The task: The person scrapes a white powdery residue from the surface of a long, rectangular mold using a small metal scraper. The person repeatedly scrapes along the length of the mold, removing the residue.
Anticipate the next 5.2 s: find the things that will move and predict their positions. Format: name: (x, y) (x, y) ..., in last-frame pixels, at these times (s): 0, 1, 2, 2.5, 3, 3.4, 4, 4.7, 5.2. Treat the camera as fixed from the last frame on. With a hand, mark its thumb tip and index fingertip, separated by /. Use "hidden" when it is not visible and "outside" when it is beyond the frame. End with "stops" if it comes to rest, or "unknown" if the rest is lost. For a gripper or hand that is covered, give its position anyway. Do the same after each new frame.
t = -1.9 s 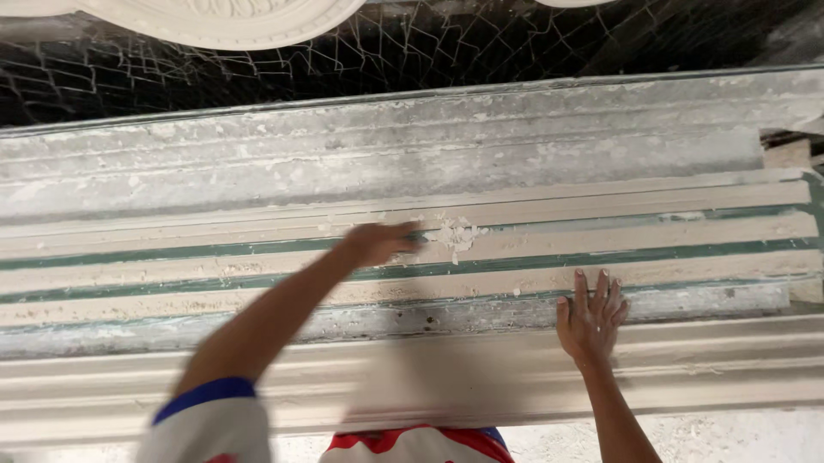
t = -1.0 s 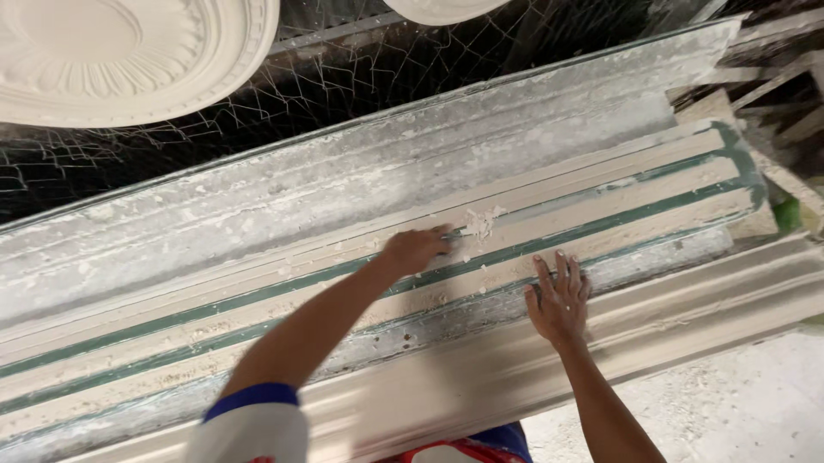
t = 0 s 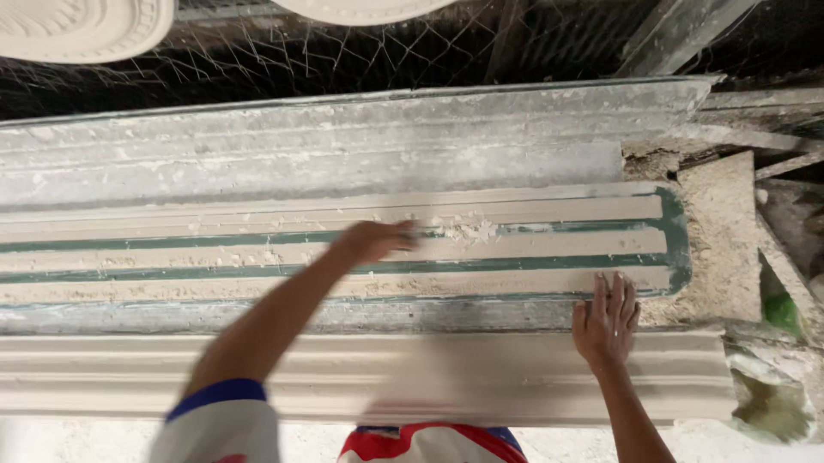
small metal scraper with purple handle: (397, 234) (352, 252) (451, 233) (452, 233) (536, 225) (558, 222) (543, 226) (630, 218) (651, 201)
left hand: (406, 249)/(419, 242) (363, 263)/(396, 252) (451, 246)/(472, 247) (447, 242)/(473, 247) (523, 238)/(551, 240) (564, 236)/(578, 236) (538, 236)/(567, 235) (622, 236)/(624, 236) (646, 218)/(670, 202)
right hand: (581, 304)/(598, 277) (609, 303)/(628, 275) (614, 296)/(631, 268) (613, 299)/(633, 271) (618, 299)/(637, 270) (614, 302)/(635, 274) stops

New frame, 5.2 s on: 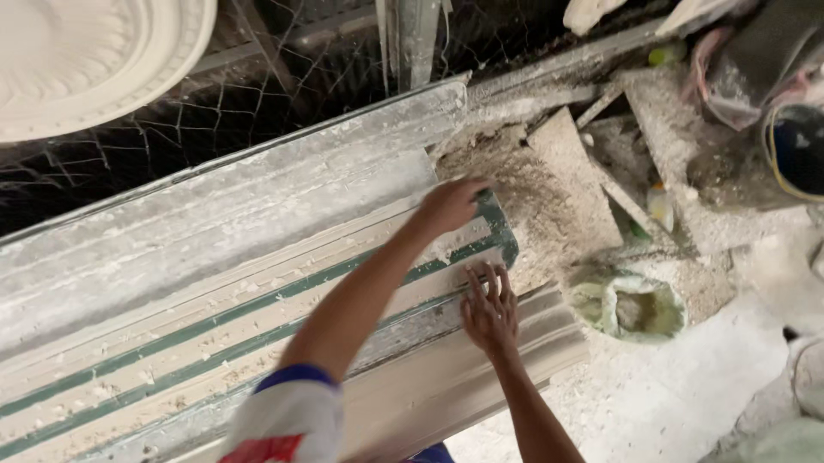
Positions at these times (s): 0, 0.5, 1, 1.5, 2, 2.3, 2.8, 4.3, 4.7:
small metal scraper with purple handle: (469, 197) outside outside outside outside outside outside outside outside
left hand: (469, 213)/(484, 194) outside outside outside outside outside outside outside outside
right hand: (466, 298)/(473, 267) (443, 299)/(443, 278) (237, 447)/(241, 435) outside outside outside outside outside outside

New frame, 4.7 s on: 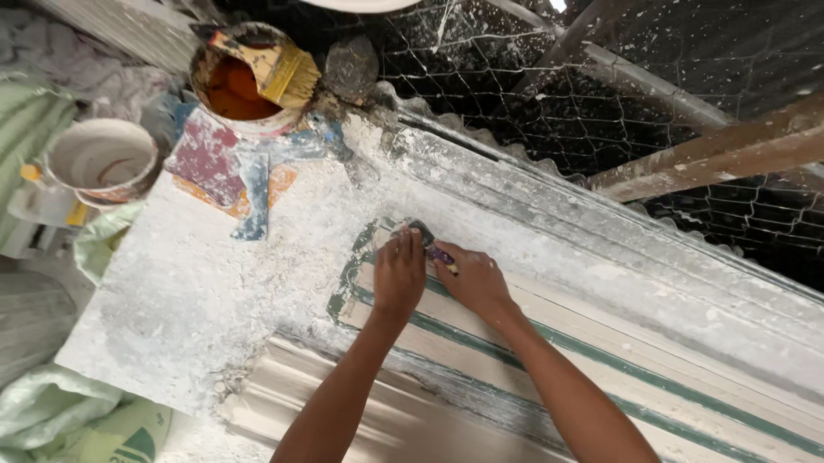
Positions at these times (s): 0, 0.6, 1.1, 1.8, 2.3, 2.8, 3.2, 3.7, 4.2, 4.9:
small metal scraper with purple handle: (434, 251) (468, 295) (359, 210) (455, 237) (453, 232) (442, 230) (505, 267) (492, 252) (396, 178) (529, 247)
left hand: (407, 246)/(399, 224) (476, 290)/(472, 251) (380, 223)/(398, 227) (453, 242)/(473, 247) (445, 233)/(471, 243) (448, 249)/(466, 245) (500, 271)/(514, 279) (494, 256)/(506, 256) (419, 205)/(414, 194) (531, 256)/(536, 257)
right hand: (428, 258)/(430, 238) (455, 343)/(471, 313) (627, 386)/(650, 373) (634, 387)/(653, 373) (630, 385)/(651, 371) (630, 385)/(650, 371) (622, 382)/(643, 366) (610, 373)/(629, 357) (614, 374)/(633, 358) (620, 384)/(640, 369)

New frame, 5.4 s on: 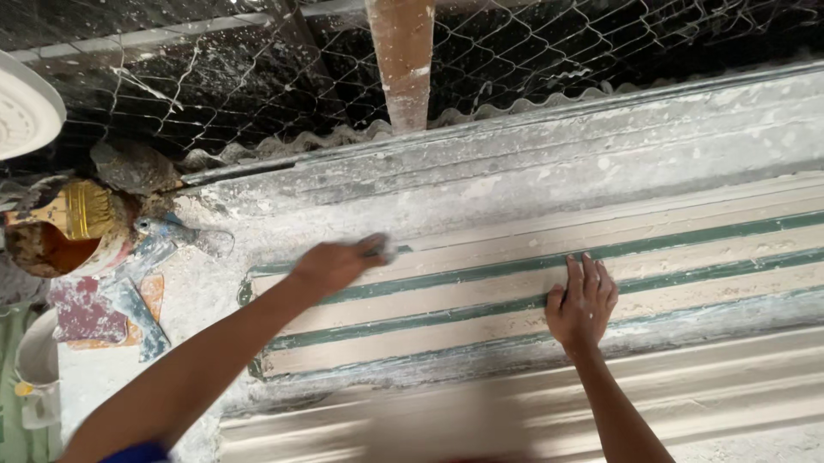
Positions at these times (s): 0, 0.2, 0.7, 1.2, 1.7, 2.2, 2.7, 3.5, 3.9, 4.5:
small metal scraper with purple handle: (358, 256) (408, 242) (429, 238) (470, 222) (461, 219) (460, 211) (422, 232) (525, 219) (527, 222) (549, 219)
left hand: (357, 263)/(391, 256) (399, 249)/(435, 248) (427, 246)/(452, 249) (476, 233)/(488, 231) (464, 229)/(480, 222) (472, 229)/(479, 224) (437, 240)/(454, 231) (543, 226)/(548, 211) (564, 232)/(549, 213) (581, 233)/(566, 231)
right hand: (561, 283)/(571, 257) (560, 282)/(570, 256) (560, 282)/(570, 256) (555, 281)/(566, 253) (561, 275)/(570, 249) (560, 277)/(572, 250) (556, 273)/(570, 244) (688, 239)/(697, 211) (698, 240)/(707, 211) (713, 243)/(718, 214)

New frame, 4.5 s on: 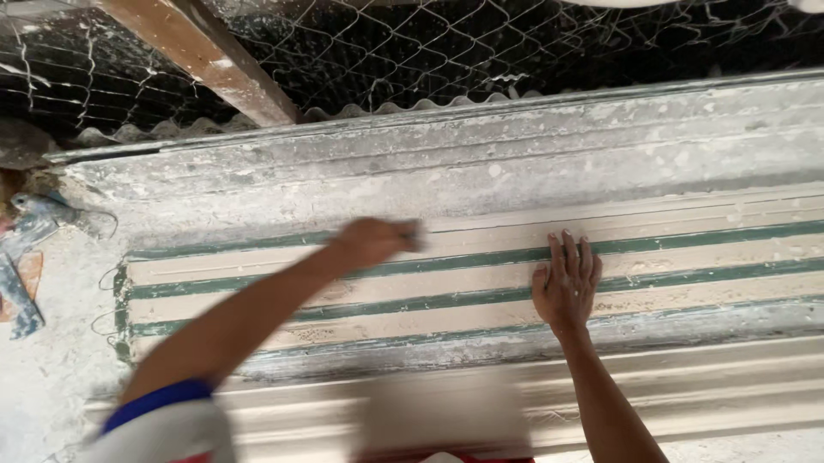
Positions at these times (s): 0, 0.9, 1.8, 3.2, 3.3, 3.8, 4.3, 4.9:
small metal scraper with purple handle: (390, 238) (322, 252) (448, 222) (433, 222) (469, 209) (477, 240) (488, 238) (531, 209)
left hand: (414, 253)/(413, 250) (336, 267)/(360, 260) (457, 232)/(469, 237) (439, 228)/(464, 230) (480, 224)/(503, 224) (499, 242)/(516, 229) (523, 241)/(517, 226) (550, 225)/(566, 221)
right hand: (547, 267)/(554, 238) (540, 269)/(549, 239) (545, 267)/(554, 239) (566, 259)/(576, 231) (567, 259)/(582, 232) (700, 240)/(696, 249) (723, 240)/(734, 215) (725, 236)/(734, 212)

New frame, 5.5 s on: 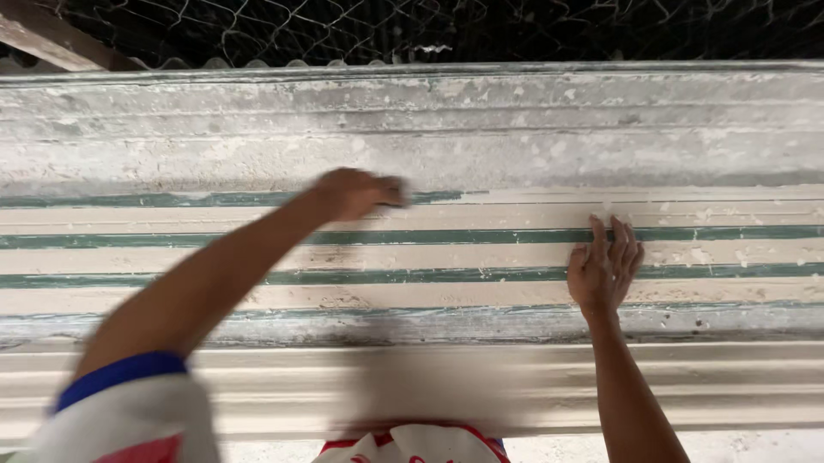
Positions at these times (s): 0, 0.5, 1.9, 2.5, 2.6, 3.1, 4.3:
small metal scraper with purple handle: (371, 194) (256, 183) (360, 244) (376, 254) (386, 252) (428, 206) (438, 207)
left hand: (385, 209)/(414, 208) (303, 192)/(311, 186) (376, 243)/(366, 225) (380, 258)/(380, 232) (391, 256)/(407, 226) (421, 215)/(456, 215) (447, 216)/(466, 207)
right hand: (583, 246)/(594, 221) (581, 248)/(593, 220) (582, 263)/(578, 239) (651, 241)/(655, 215) (649, 244)/(654, 218) (640, 260)/(648, 234) (634, 260)/(639, 233)

